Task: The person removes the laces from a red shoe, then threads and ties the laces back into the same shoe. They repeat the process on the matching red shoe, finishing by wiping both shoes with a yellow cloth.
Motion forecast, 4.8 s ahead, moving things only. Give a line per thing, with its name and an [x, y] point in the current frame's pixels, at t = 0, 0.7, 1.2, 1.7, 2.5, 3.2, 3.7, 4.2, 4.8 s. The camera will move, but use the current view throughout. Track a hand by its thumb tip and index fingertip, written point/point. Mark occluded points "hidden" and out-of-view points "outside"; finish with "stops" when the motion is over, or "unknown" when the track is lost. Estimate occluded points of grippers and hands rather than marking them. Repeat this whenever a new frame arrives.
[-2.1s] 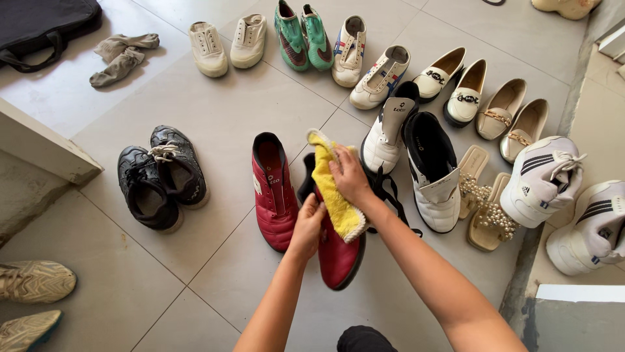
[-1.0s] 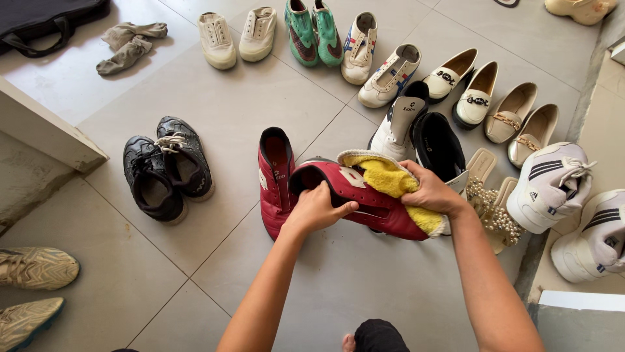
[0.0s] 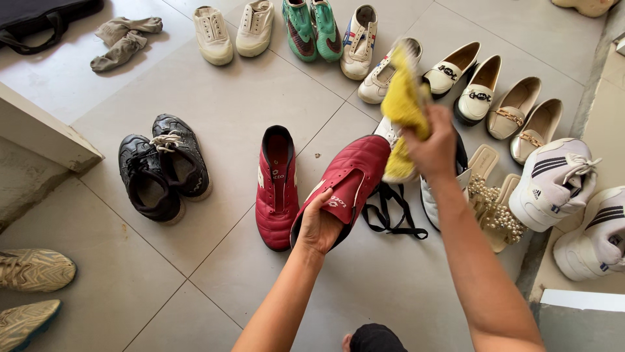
red sports shoe: [344, 186] [334, 188] [333, 183] [315, 204] [314, 213] [350, 189] [335, 210] [337, 212] [303, 172]
red sports shoe: [276, 188] [276, 188] [276, 188] [276, 188] [276, 188] [276, 188] [276, 188] [276, 188] [252, 186]
yellow cloth: [403, 108] [327, 181] [409, 136] [335, 206] [337, 201] [320, 261] [401, 199] [362, 179] [332, 139]
left hand: [332, 192]/[341, 181] [313, 188]/[323, 174] [302, 186]/[316, 174] [288, 182]/[312, 187] [307, 197]/[312, 191] [338, 207]/[339, 193] [322, 201]/[335, 201] [334, 199]/[340, 192] [272, 197]/[261, 193]
right hand: [403, 131]/[415, 111] [340, 198]/[341, 178] [407, 155]/[406, 149] [319, 230]/[328, 206] [323, 224]/[327, 203] [340, 226]/[325, 223] [406, 190]/[398, 188] [354, 198]/[362, 181] [334, 164]/[329, 148]

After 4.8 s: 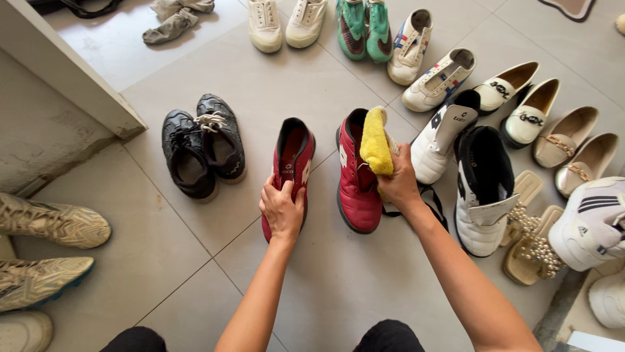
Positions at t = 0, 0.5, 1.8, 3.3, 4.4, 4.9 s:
red sports shoe: [289, 178] [281, 192] [297, 187] [268, 205] [259, 218] [271, 205]
yellow cloth: [377, 144] [381, 156] [357, 145] [298, 162] [297, 182] [250, 225]
left hand: [305, 192]/[295, 187] [275, 180]/[263, 165] [268, 168]/[277, 173] [241, 178]/[281, 173] [244, 203]/[231, 196] [236, 187]/[236, 182]
right hand: [374, 169]/[372, 152] [360, 165]/[380, 147] [350, 137]/[361, 139] [294, 170]/[300, 163] [294, 186]/[300, 164] [250, 226]/[243, 205]

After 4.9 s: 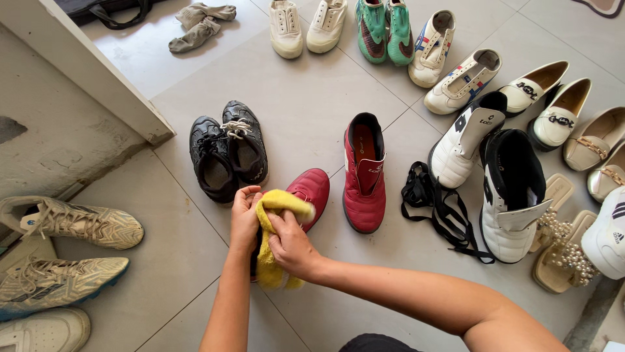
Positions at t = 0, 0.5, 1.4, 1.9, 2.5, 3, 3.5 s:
red sports shoe: [296, 210] [281, 227] [296, 173] [279, 176] [307, 194] [286, 180] [231, 142]
yellow cloth: [276, 230] [320, 186] [342, 190] [334, 213] [332, 144] [321, 180] [323, 252]
left hand: [262, 193]/[261, 188] [270, 227]/[266, 206] [285, 185]/[270, 173] [258, 182]/[280, 168] [303, 207]/[273, 171] [297, 186]/[261, 174] [249, 157]/[227, 146]
right hand: [277, 231]/[270, 210] [319, 199]/[317, 183] [299, 247]/[335, 196] [321, 230]/[328, 204] [336, 133]/[336, 124] [318, 214]/[311, 190] [317, 241]/[318, 228]

